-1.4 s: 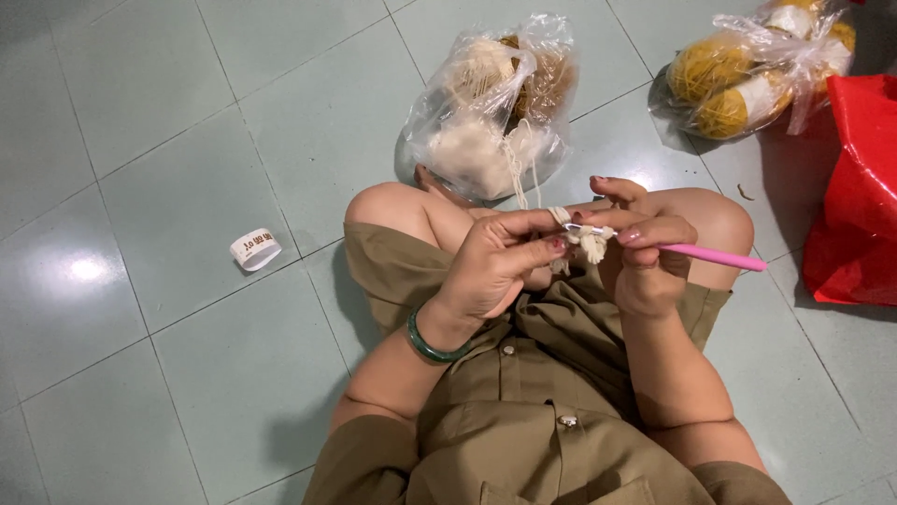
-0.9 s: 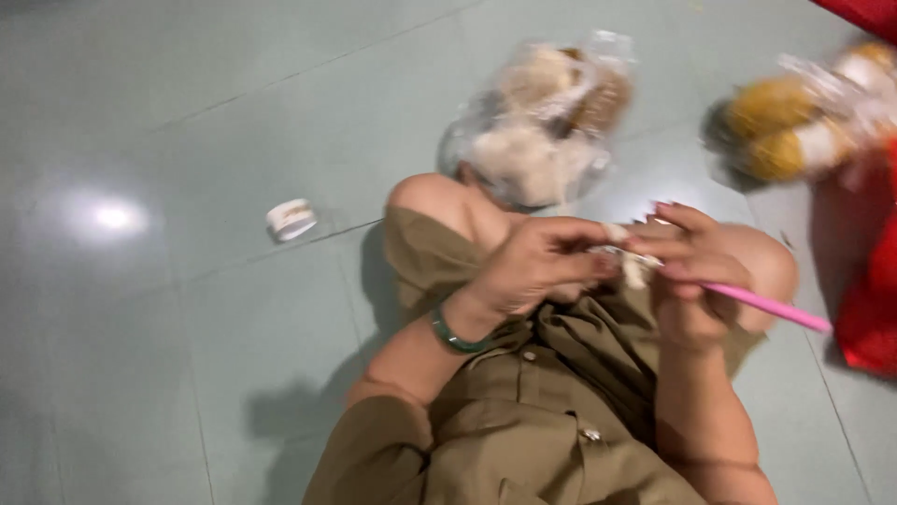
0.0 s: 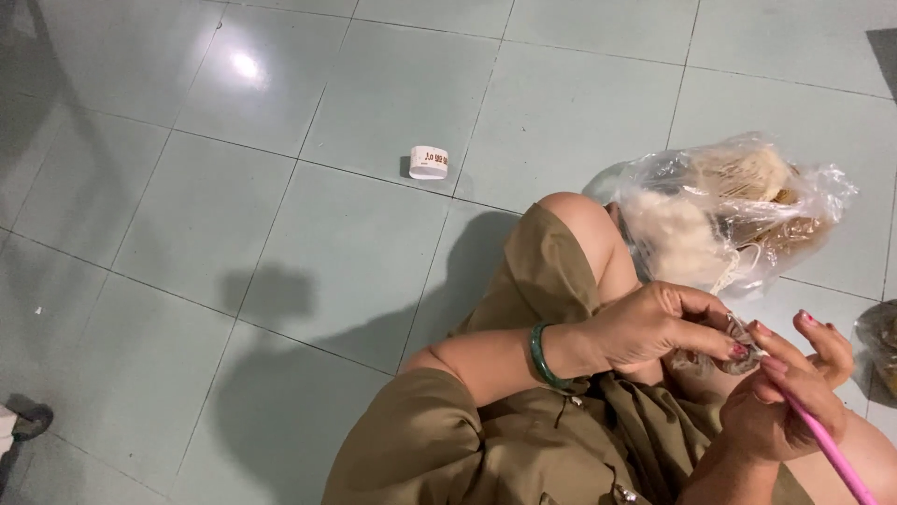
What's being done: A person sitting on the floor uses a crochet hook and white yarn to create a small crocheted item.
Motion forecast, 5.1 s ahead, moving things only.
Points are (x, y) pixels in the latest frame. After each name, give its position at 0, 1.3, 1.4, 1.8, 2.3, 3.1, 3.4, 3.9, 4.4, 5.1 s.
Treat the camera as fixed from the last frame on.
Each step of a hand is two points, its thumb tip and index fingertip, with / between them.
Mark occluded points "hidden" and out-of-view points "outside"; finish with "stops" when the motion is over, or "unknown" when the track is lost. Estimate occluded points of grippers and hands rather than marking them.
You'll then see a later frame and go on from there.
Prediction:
pink crochet hook: (810, 424) (768, 339) (764, 338) (733, 344) (738, 334) (716, 324) (680, 291) (733, 289) (792, 326) (828, 364)
white yarn crochet piece: (734, 351) (690, 314) (691, 312) (677, 303) (675, 290) (637, 275) (619, 259) (674, 265) (722, 290) (724, 319)
left hand: (723, 349)/(735, 341) (673, 317)/(691, 272) (673, 311)/(692, 261) (663, 302)/(684, 255) (673, 300)/(697, 254) (648, 291)/(666, 245) (622, 259)/(622, 216) (663, 263)/(649, 201) (714, 284)/(709, 229) (717, 310)/(736, 260)
right hand: (763, 394)/(759, 371) (729, 329)/(736, 314) (723, 327)/(730, 308) (694, 331)/(702, 314) (708, 324)/(718, 299) (687, 322)/(690, 300) (635, 280)/(636, 265) (699, 284)/(695, 267) (768, 325)/(753, 303) (798, 368)/(778, 353)

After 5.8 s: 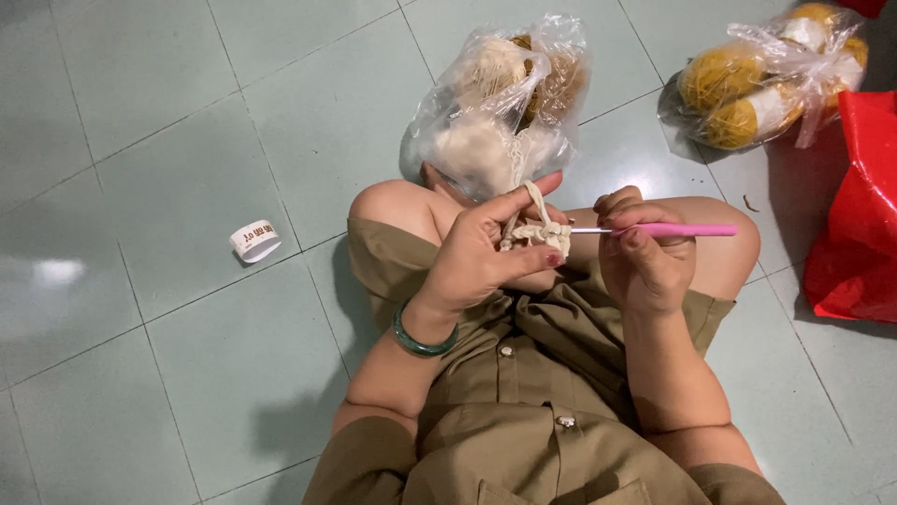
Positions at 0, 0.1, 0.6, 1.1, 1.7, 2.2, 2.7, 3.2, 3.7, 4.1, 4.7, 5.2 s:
pink crochet hook: (645, 230) (642, 230) (652, 246) (660, 248) (632, 226) (621, 218) (612, 200) (614, 219) (635, 203) (635, 205) (635, 197) (617, 190)
white yarn crochet piece: (544, 236) (544, 235) (549, 251) (545, 264) (547, 226) (549, 222) (550, 213) (553, 217) (571, 219) (571, 227) (555, 226) (558, 222)
left hand: (563, 262)/(555, 179) (561, 253)/(556, 182) (564, 267)/(576, 190) (554, 282)/(584, 210) (572, 242)/(565, 177) (573, 242)/(562, 177) (569, 235)/(558, 163) (564, 232)/(561, 178) (542, 219)/(555, 169) (547, 230)/(561, 175) (538, 225)/(541, 177) (555, 230)/(560, 189)
right hand: (631, 234)/(614, 228) (630, 235)/(613, 228) (633, 260)/(615, 252) (646, 264)/(621, 257) (623, 228)/(608, 218) (603, 224)/(587, 214) (601, 201)/(589, 194) (580, 221)/(572, 212) (628, 211)/(611, 205) (634, 208)/(613, 202) (640, 198)/(617, 195) (633, 188)/(607, 186)

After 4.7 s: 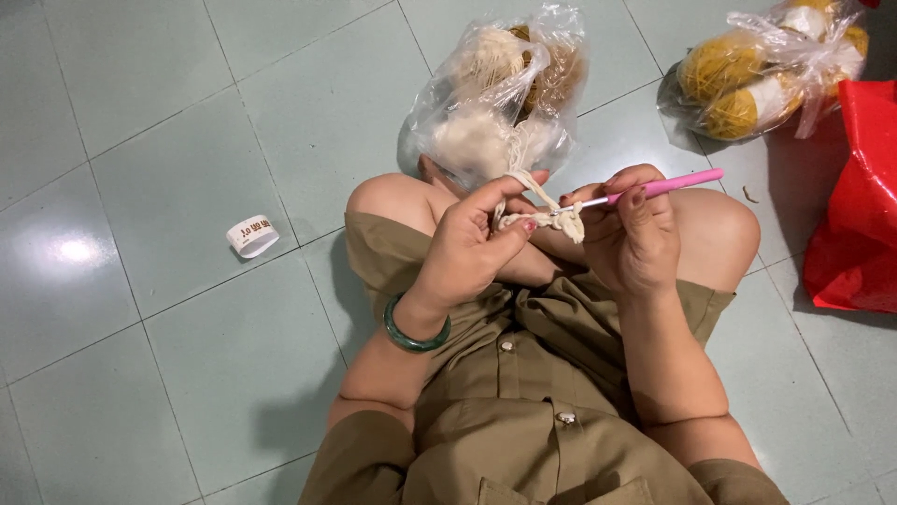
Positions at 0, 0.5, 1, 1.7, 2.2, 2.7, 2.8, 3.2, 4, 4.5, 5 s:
pink crochet hook: (636, 192) (618, 185) (646, 195) (588, 194) (634, 191) (624, 192) (624, 184) (622, 184) (628, 205) (639, 211) (649, 227)
left hand: (537, 221)/(540, 173) (554, 226)/(560, 185) (539, 218)/(546, 179) (539, 215)/(542, 174) (529, 215)/(539, 183) (533, 215)/(534, 164) (529, 218)/(531, 162) (530, 213)/(525, 163) (546, 226)/(532, 148) (526, 229)/(531, 161) (524, 227)/(533, 172)
right hand: (641, 193)/(618, 190) (634, 183)/(608, 181) (641, 197)/(619, 192) (607, 186)/(584, 185) (633, 189)/(612, 189) (642, 189)/(616, 184) (645, 181)/(618, 176) (637, 181)/(613, 175) (649, 203)/(618, 198) (638, 219)/(614, 214) (629, 226)/(609, 222)

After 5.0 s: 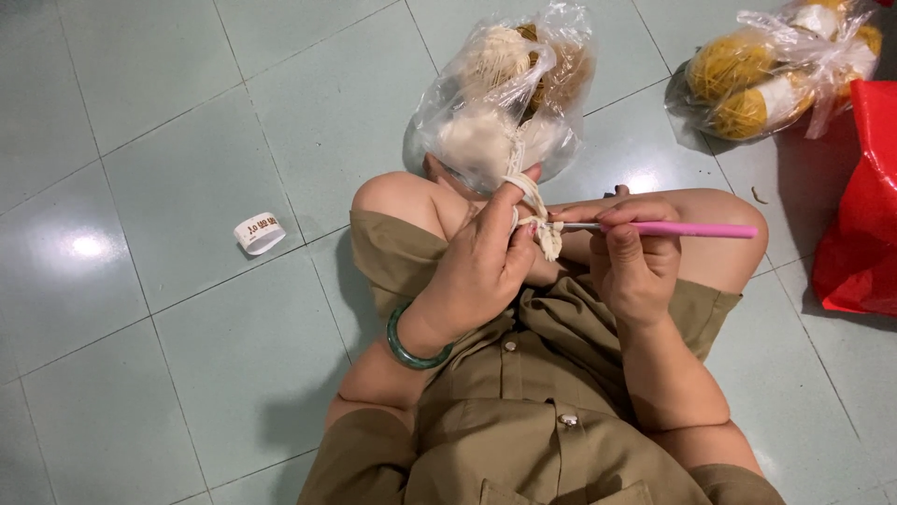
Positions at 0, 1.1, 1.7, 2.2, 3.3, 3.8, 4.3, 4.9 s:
pink crochet hook: (653, 229) (600, 196) (626, 210) (647, 242) (645, 232) (650, 237) (642, 223) (635, 208)
white yarn crochet piece: (547, 234) (564, 203) (552, 231) (559, 228) (546, 226) (550, 228) (551, 231) (568, 231)
left hand: (526, 228)/(536, 173) (542, 211)/(553, 152) (525, 214)/(531, 148) (548, 221)/(536, 161) (535, 226)/(527, 181) (536, 225)/(536, 176) (534, 231)/(536, 189) (548, 228)/(564, 205)
right hand: (632, 228)/(612, 224) (614, 190)/(589, 190) (645, 213)/(618, 206) (638, 250)/(625, 230) (635, 233)/(615, 224) (633, 231)/(618, 223) (642, 225)/(619, 219) (641, 207)/(622, 206)

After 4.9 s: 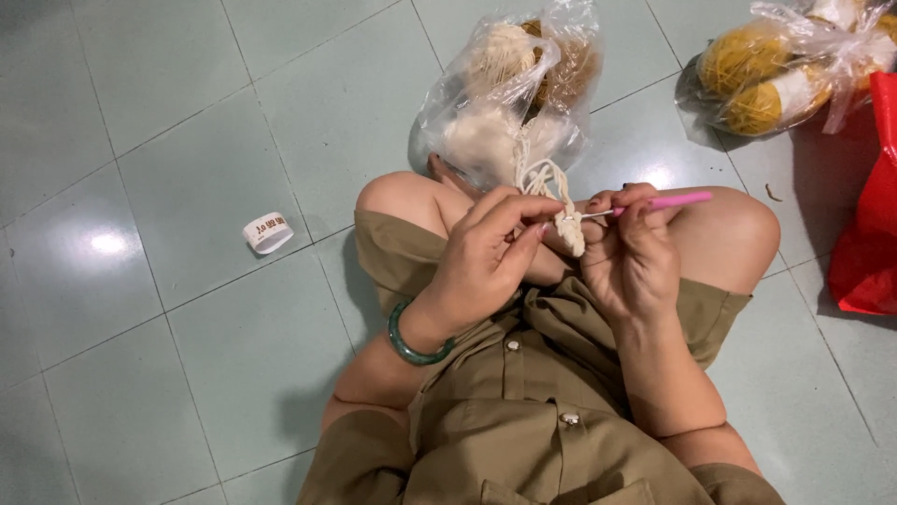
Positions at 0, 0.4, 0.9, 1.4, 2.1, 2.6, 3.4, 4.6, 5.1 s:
pink crochet hook: (638, 206) (601, 207) (597, 212) (631, 216) (672, 258) (649, 216) (618, 208) (640, 249) (638, 280)
white yarn crochet piece: (569, 230) (580, 234) (584, 240) (574, 242) (580, 247) (592, 233) (580, 219) (554, 242) (546, 232)
left hand: (547, 227)/(563, 204) (563, 212)/(572, 199) (558, 217)/(579, 212) (563, 225)/(568, 215) (563, 227)/(568, 216) (597, 246)/(587, 210) (591, 240)/(570, 196) (539, 227)/(546, 168) (531, 232)/(535, 177)
right hand: (644, 205)/(625, 204) (617, 197)/(598, 198) (619, 198)/(597, 201) (645, 212)/(622, 209) (664, 269)/(642, 250) (665, 218)/(640, 213) (641, 198)/(611, 200) (587, 260)/(574, 247) (581, 274)/(573, 260)

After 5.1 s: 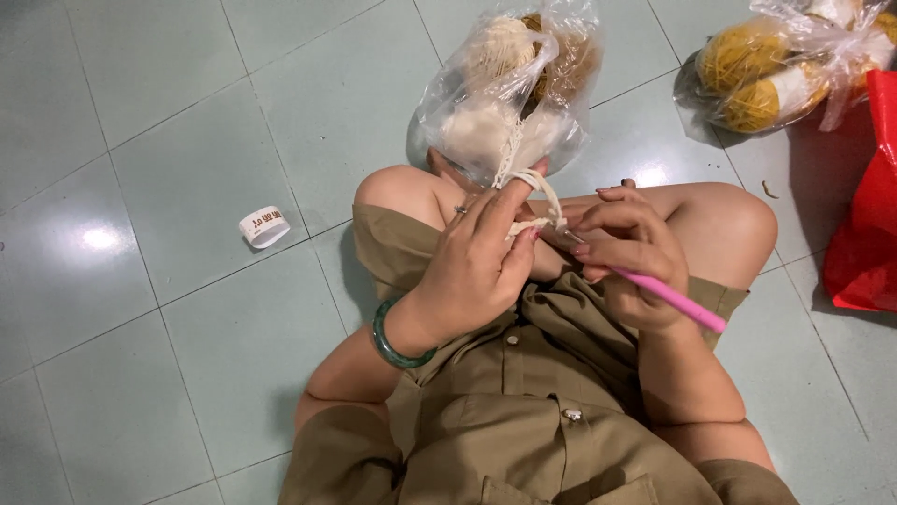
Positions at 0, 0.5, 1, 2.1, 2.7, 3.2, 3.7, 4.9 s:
pink crochet hook: (641, 278) (628, 298) (671, 260) (673, 243) (652, 269) (654, 272) (666, 241) (657, 276)
white yarn crochet piece: (549, 229) (591, 247) (577, 240) (553, 225) (541, 217) (542, 217) (547, 215) (565, 253)
left hand: (535, 228)/(540, 173) (581, 258)/(552, 181) (564, 246)/(569, 178) (548, 230)/(569, 180) (555, 222)/(561, 190) (561, 224)/(561, 188) (552, 217)/(558, 192) (580, 254)/(573, 227)
right hand: (583, 272)/(576, 257) (583, 291)/(598, 273) (651, 276)/(628, 248) (651, 243)/(635, 225) (606, 269)/(603, 249) (604, 269)/(602, 246) (640, 243)/(622, 220) (629, 296)/(612, 259)

